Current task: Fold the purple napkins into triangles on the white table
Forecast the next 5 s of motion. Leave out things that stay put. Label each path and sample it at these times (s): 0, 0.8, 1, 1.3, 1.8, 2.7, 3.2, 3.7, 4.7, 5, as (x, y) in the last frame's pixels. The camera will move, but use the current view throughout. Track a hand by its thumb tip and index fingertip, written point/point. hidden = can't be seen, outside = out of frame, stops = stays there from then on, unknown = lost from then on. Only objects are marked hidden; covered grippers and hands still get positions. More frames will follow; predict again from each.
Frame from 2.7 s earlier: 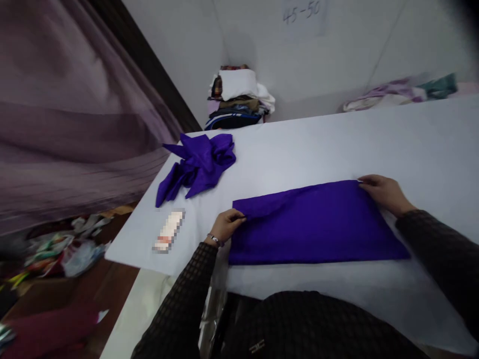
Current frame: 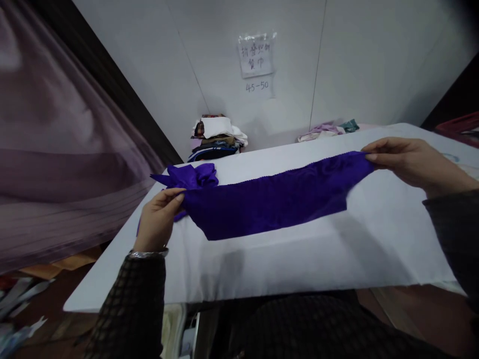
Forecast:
purple cloth napkin: (275, 200) (281, 214) (281, 213) (278, 211) (281, 216) stops
left hand: (186, 198)/(185, 193) (229, 199)/(231, 197) (230, 199)/(232, 196) (237, 200)/(233, 194) (275, 235)/(272, 221) (302, 236)/(292, 220) (278, 235)/(266, 221) (236, 229)/(227, 222) (228, 226)/(228, 223) (227, 226)/(229, 223)
right hand: (365, 159)/(363, 154) (320, 185)/(317, 184) (318, 185)/(316, 184) (314, 187)/(312, 179) (275, 248)/(274, 227) (333, 237)/(332, 220) unknown

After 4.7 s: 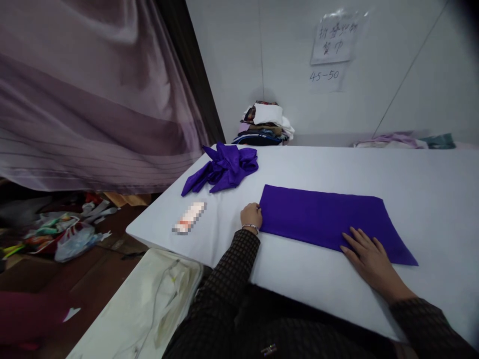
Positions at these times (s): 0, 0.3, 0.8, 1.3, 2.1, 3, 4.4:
left hand: (259, 210)/(259, 208) (258, 210)/(260, 208) (291, 219)/(286, 208) (312, 239)/(303, 218) (319, 239)/(308, 218) (293, 241)/(284, 220) (267, 230)/(256, 214)
right hand: (344, 249)/(342, 235) (342, 250)/(342, 235) (338, 248)/(338, 232) (326, 245)/(327, 226) (378, 262)/(382, 241) (387, 269)/(383, 249) (329, 265)/(329, 239)

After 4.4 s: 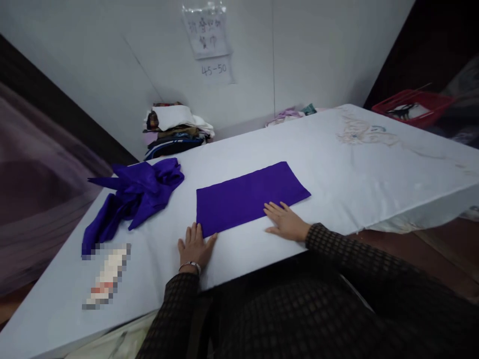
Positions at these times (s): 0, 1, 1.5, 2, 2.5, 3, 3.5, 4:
left hand: (213, 234)/(198, 225) (252, 231)/(240, 214) (249, 239)/(236, 221) (219, 243)/(205, 231) (245, 216)/(234, 204) (236, 207)/(228, 201) (224, 202)/(215, 194) unknown
right hand: (267, 231)/(263, 211) (273, 225)/(269, 207) (286, 228)/(279, 208) (310, 217)/(305, 198) (260, 213)/(256, 197) (299, 180)/(298, 174) (283, 165)/(286, 166) (285, 163)/(284, 164)

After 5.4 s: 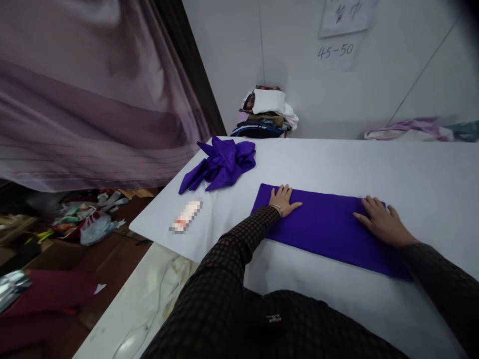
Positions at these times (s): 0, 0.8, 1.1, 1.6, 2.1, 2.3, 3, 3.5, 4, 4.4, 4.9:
left hand: (302, 203)/(293, 188) (269, 192)/(259, 184) (266, 188)/(261, 184) (260, 184)/(260, 185) (260, 182)/(260, 184) (259, 183)/(259, 184) (289, 229)/(285, 212) (264, 217)/(255, 204) (302, 238)/(298, 219) (279, 227)/(270, 211) (326, 236)/(314, 214)
right hand: (356, 215)/(359, 201) (371, 214)/(373, 203) (388, 218)/(394, 207) (382, 218)/(388, 208) (382, 216)/(387, 207) (381, 216)/(386, 208) (321, 244)/(322, 224) (369, 259)/(376, 240) (290, 242)/(295, 222) (360, 258)/(369, 238) (366, 262)/(374, 242)

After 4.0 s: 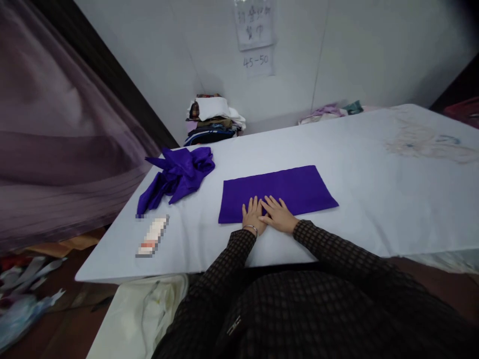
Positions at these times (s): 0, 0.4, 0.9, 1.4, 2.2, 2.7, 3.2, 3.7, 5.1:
left hand: (269, 212)/(263, 200) (249, 212)/(238, 202) (284, 203)/(272, 190) (237, 209)/(226, 202) (230, 209)/(220, 202) (229, 208)/(220, 202) (317, 208)/(307, 194) (303, 208)/(295, 196) (255, 189)/(248, 182)
right hand: (258, 218)/(260, 202) (310, 209)/(313, 193) (314, 211)/(317, 195) (317, 212)/(319, 196) (243, 231)/(243, 211) (329, 218)/(330, 199) (327, 217)/(330, 199) (328, 218)/(330, 199) (261, 190)/(262, 179)

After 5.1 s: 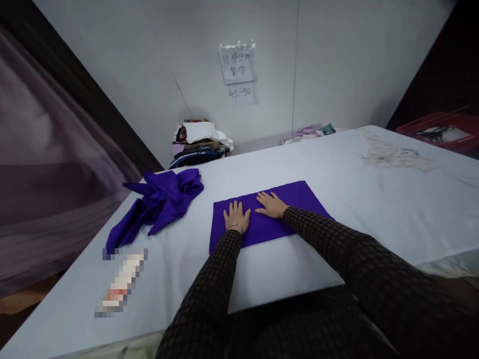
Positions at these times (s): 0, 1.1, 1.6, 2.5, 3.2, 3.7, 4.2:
left hand: (248, 209)/(240, 202) (237, 200)/(228, 196) (236, 210)/(226, 203) (245, 216)/(235, 208) (274, 228)/(260, 215) (221, 239)/(207, 232) (246, 238)/(234, 226)
right hand: (254, 210)/(255, 198) (296, 192)/(298, 183) (296, 191)/(299, 183) (311, 217)/(307, 207) (319, 216)/(316, 205) (318, 217)/(314, 207) unknown

